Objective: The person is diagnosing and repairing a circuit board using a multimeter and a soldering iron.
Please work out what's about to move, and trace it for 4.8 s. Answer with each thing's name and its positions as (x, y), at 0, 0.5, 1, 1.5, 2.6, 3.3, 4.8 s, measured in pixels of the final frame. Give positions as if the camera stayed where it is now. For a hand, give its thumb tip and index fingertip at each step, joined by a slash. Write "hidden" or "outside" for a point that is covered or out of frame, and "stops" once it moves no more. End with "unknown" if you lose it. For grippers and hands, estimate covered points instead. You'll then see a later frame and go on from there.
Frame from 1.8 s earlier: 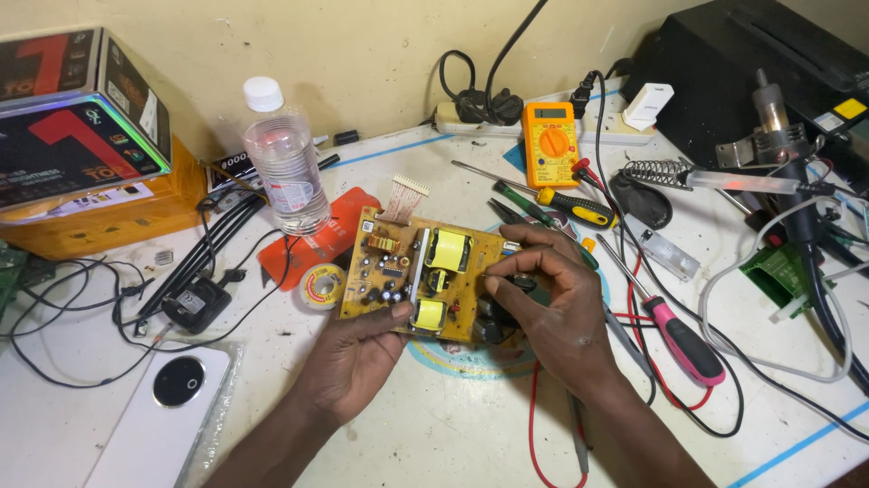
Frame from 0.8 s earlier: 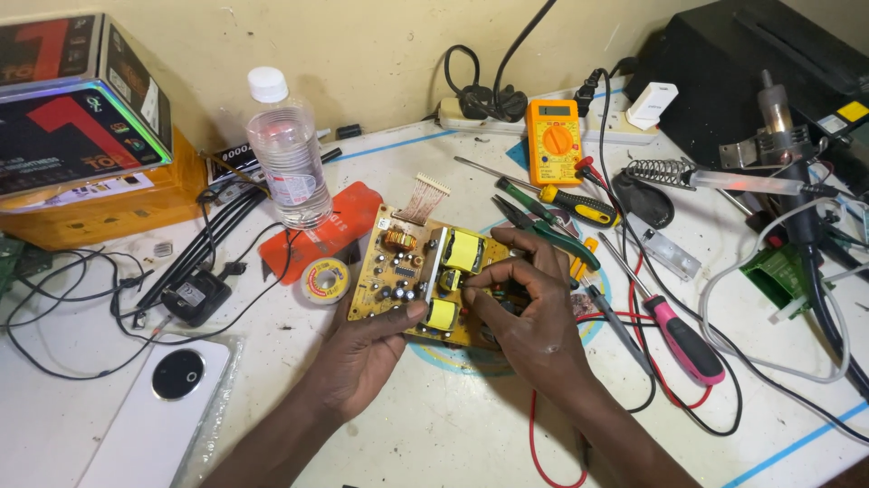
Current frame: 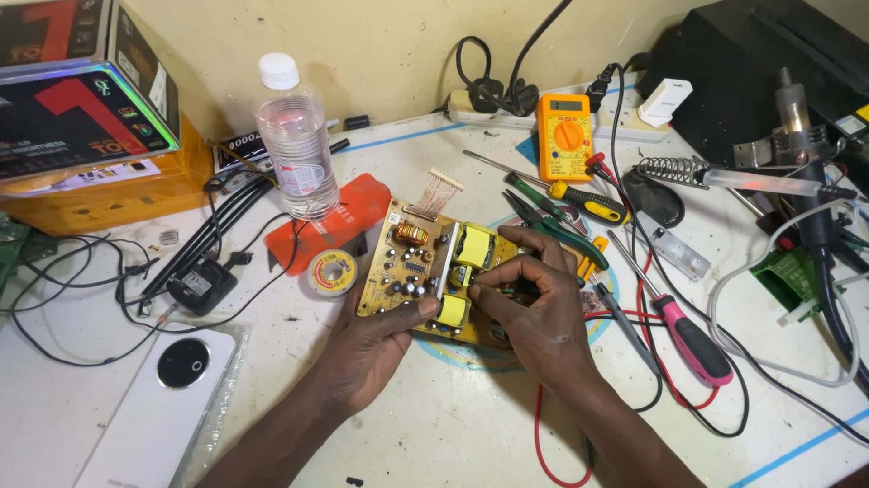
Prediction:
yellow and green power supply circuit board: (449, 279) (449, 280) (460, 267) (463, 256) (469, 247) (464, 249) (544, 259)
left hand: (434, 303)/(421, 237) (434, 300)/(415, 232) (477, 294)/(441, 237) (467, 270)/(412, 256) (470, 280)/(421, 236) (469, 263)/(391, 246) (506, 302)/(515, 279)
right hand: (477, 291)/(479, 286) (478, 293)/(476, 286) (488, 287)/(486, 286) (487, 274)/(484, 275) (492, 271)/(492, 263) (491, 262)/(487, 261) (524, 253)/(503, 235)

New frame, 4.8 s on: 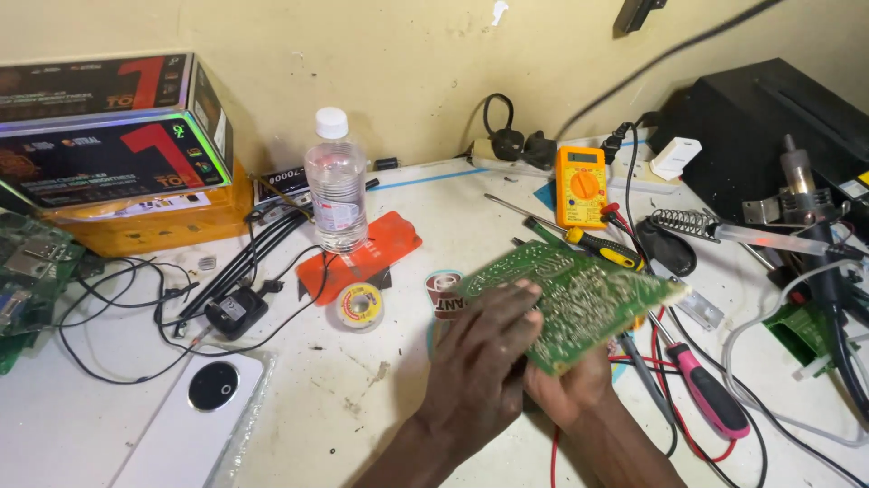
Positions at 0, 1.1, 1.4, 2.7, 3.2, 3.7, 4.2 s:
yellow and green power supply circuit board: (563, 301) (438, 239) (449, 241) (411, 285) (408, 283) (412, 280) (452, 275)
soldering iron with translucent handle: (745, 236) (755, 238) (802, 253) (580, 320) (562, 333) (576, 324) (548, 322)
left hand: (529, 341)/(539, 319) (404, 231)/(384, 210) (420, 240)/(398, 218) (356, 225)/(471, 242) (344, 236)/(464, 237) (354, 231)/(461, 235) (477, 246)/(357, 197)
right hand: (542, 293)/(522, 276) (785, 243)/(787, 250) (868, 276)/(859, 251) (564, 318)/(562, 297) (550, 339)/(544, 316) (577, 324)/(563, 297) (492, 357)/(514, 279)

